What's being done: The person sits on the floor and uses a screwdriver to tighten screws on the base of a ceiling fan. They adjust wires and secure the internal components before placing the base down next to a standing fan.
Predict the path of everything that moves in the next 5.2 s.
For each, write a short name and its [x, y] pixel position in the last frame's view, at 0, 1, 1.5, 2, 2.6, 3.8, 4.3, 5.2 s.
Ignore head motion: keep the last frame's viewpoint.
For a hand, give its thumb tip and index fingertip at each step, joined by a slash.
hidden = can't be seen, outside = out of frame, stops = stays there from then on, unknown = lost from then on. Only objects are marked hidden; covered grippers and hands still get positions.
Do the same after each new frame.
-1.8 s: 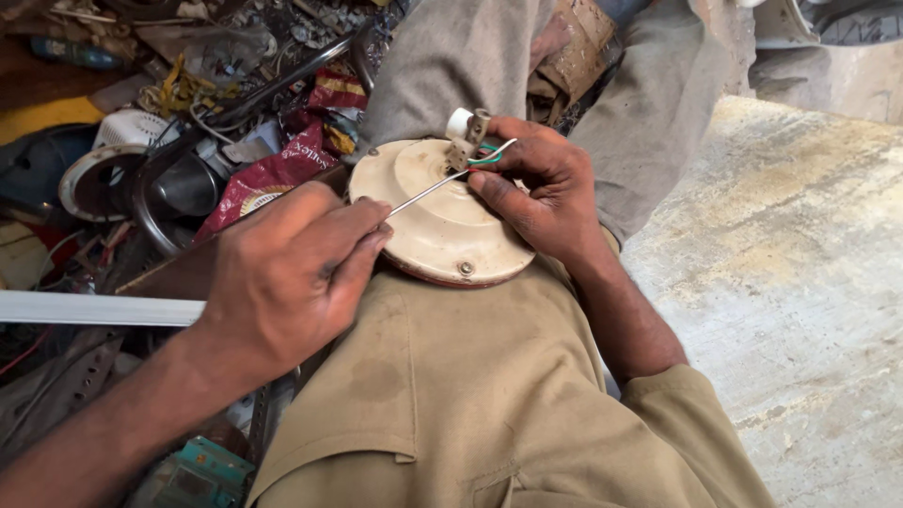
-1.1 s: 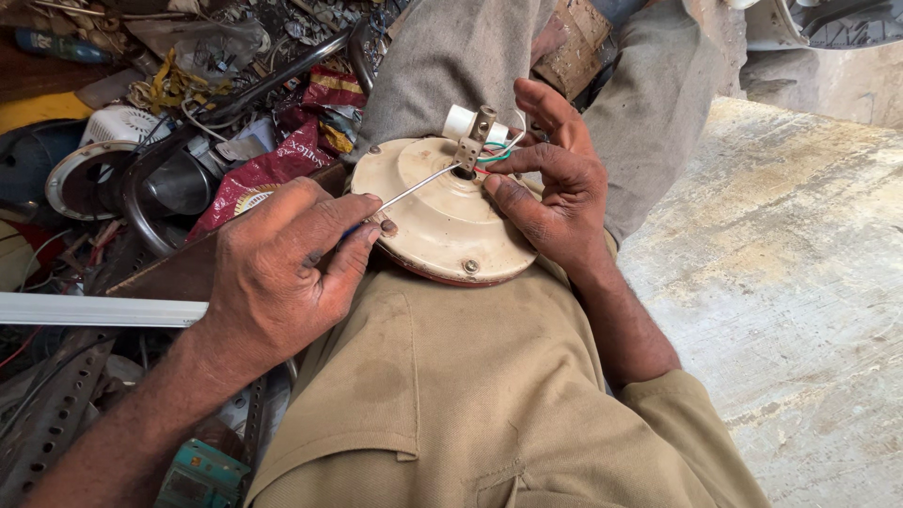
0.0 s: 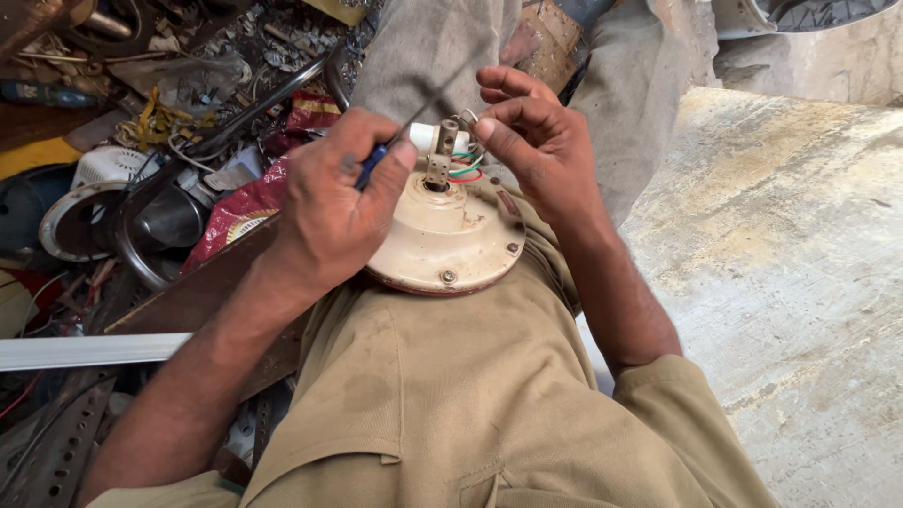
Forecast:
cream ceiling fan motor base: [443, 226] [441, 225] [478, 236] [454, 230] [436, 225] [432, 216] [420, 217] [427, 214]
blue-handled screwdriver: [402, 131] [467, 85] [504, 145] [469, 185] [439, 162] [386, 131] [356, 207] [389, 195]
left hand: [404, 150]/[396, 146] [476, 117]/[468, 91] [510, 150]/[532, 103] [470, 158]/[499, 113] [439, 162]/[445, 114] [377, 164]/[386, 113] [329, 258]/[346, 211] [372, 248]/[378, 211]
right hand: [487, 133]/[481, 128] [504, 138]/[500, 125] [507, 157]/[493, 135] [482, 156]/[469, 153] [466, 174]/[466, 139] [464, 170]/[462, 162] stops

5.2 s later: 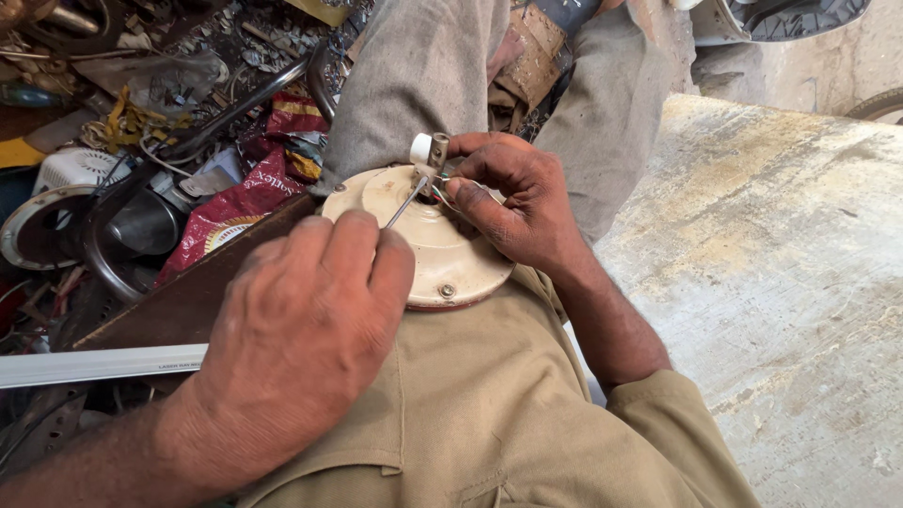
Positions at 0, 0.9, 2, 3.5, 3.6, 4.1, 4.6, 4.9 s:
left hand: [369, 283]/[374, 244] [375, 276]/[369, 266] [374, 279]/[371, 270] [381, 291]/[378, 271] [381, 282]/[379, 256] [348, 275]/[351, 261] [352, 250]/[352, 237] [351, 251]/[352, 221]

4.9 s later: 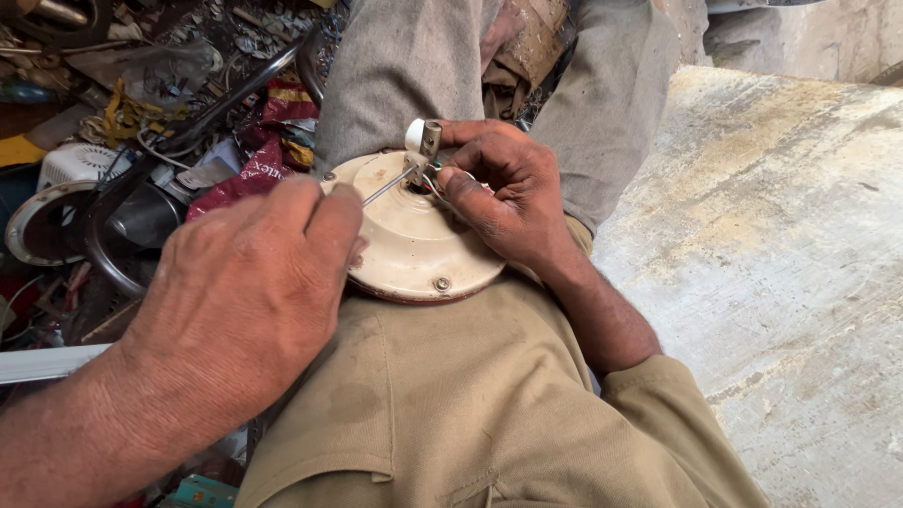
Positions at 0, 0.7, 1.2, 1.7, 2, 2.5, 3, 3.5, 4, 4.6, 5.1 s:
blue-handled screwdriver: [364, 203] [399, 189] [379, 141] [391, 130] [394, 132] [395, 132] [403, 130] [360, 220] [355, 229] [373, 227] [398, 230]
left hand: [328, 243]/[329, 212] [427, 196]/[424, 171] [402, 167]/[410, 125] [407, 169]/[411, 135] [408, 173]/[413, 138] [410, 171]/[411, 140] [416, 168]/[412, 139] [350, 263]/[350, 226] [354, 263]/[339, 233] [358, 256]/[355, 235] [383, 273]/[408, 232]
right hand: [452, 178]/[449, 183] [454, 185]/[445, 177] [452, 181]/[445, 174] [456, 175]/[450, 170] [450, 173]/[447, 166] [440, 166]/[441, 161] [439, 167]/[444, 153] stops

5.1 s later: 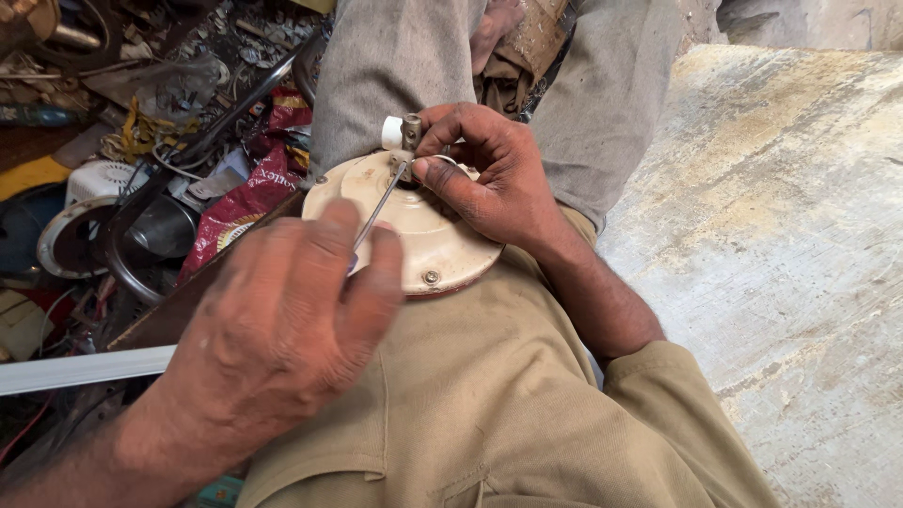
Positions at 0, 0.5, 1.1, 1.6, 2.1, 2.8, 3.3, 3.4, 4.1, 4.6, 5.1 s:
cream ceiling fan motor base: [405, 223] [404, 224] [405, 225] [408, 225] [411, 225] [407, 224] [407, 220] [410, 219] [416, 223] [411, 209] [505, 178]
blue-handled screwdriver: [361, 234] [360, 225] [356, 226] [367, 209] [362, 207] [323, 248] [346, 241] [346, 240] [358, 213] [292, 143] [277, 94]
left hand: [349, 276]/[371, 236] [345, 277]/[348, 243] [356, 265]/[362, 232] [340, 251]/[316, 236] [340, 258]/[311, 244] [319, 283]/[305, 252] [330, 281]/[329, 259] [331, 276]/[336, 257] [319, 251]/[276, 248] [294, 170]/[312, 181] [321, 60]/[340, 75]
right hand: [423, 169]/[428, 153] [424, 173]/[424, 159] [422, 175]/[425, 164] [424, 184]/[427, 163] [417, 204]/[413, 163] [431, 198]/[412, 158] [422, 201]/[407, 155] [424, 201]/[407, 155] [432, 207]/[412, 151] [473, 165]/[459, 156] [561, 111]/[508, 101]

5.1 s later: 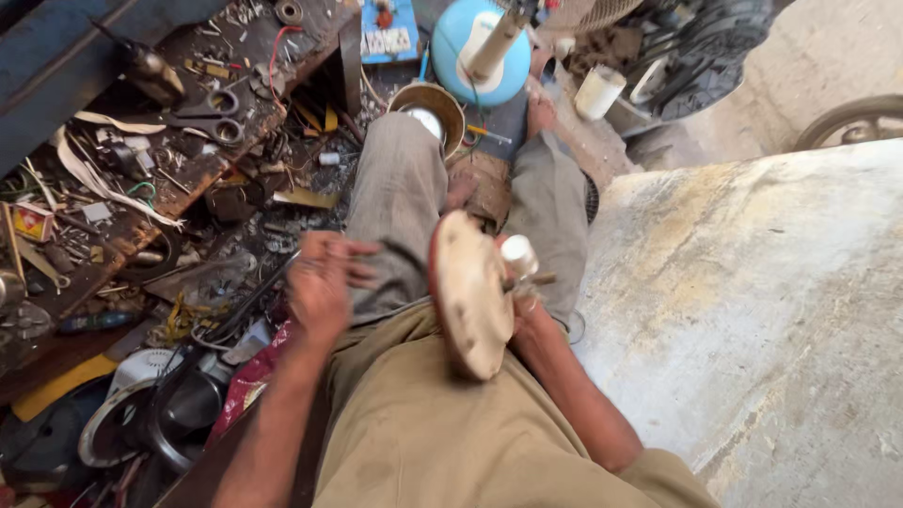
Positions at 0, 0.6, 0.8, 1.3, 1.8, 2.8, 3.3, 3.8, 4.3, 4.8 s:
cream ceiling fan motor base: [473, 294] [497, 90] [489, 106] [429, 141] [424, 127] stops
green and black test lead with orange plug: hidden hidden hidden [457, 38] [457, 38] [522, 63] [593, 172] [594, 113] [611, 117] [648, 96]
left hand: [339, 241]/[350, 247] [333, 250]/[315, 270] [329, 262]/[314, 281] unknown
right hand: [486, 242]/[454, 242] [515, 2]/[491, 8] [508, 16]/[486, 24] [445, 74]/[450, 89] [440, 83]/[454, 81] [528, 64]/[525, 81] [609, 107]/[618, 125] [720, 75]/[713, 89] [744, 65]/[734, 72] [713, 83]/[704, 82]

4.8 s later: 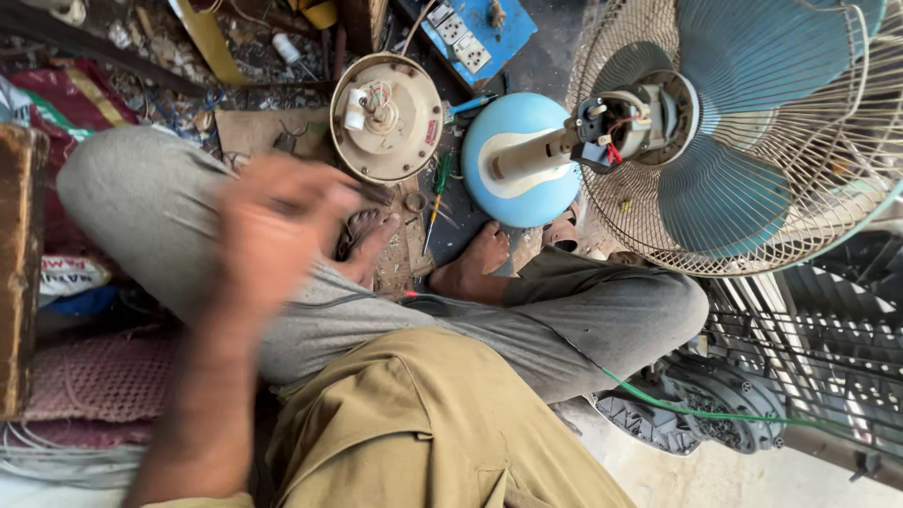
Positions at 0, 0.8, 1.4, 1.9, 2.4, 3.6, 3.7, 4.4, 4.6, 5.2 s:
green and black test lead with orange plug: [578, 353] [570, 366] [472, 209] [469, 164] [468, 165] [504, 212] [507, 196] [466, 219] [464, 218] [472, 215]
yellow and green tester screwdriver: [436, 202] [436, 202] [436, 202] [436, 202] [436, 202] [477, 214] [476, 203] [441, 142] [441, 146] [433, 126]
left hand: [349, 201]/[340, 185] [331, 177]/[324, 178] [375, 136]/[371, 132] [373, 121]/[370, 112] [363, 118]/[361, 113] [301, 123]/[299, 121] [296, 123]/[294, 120] stops
right hand: [692, 472]/[679, 448] [484, 119]/[496, 106] outside unknown

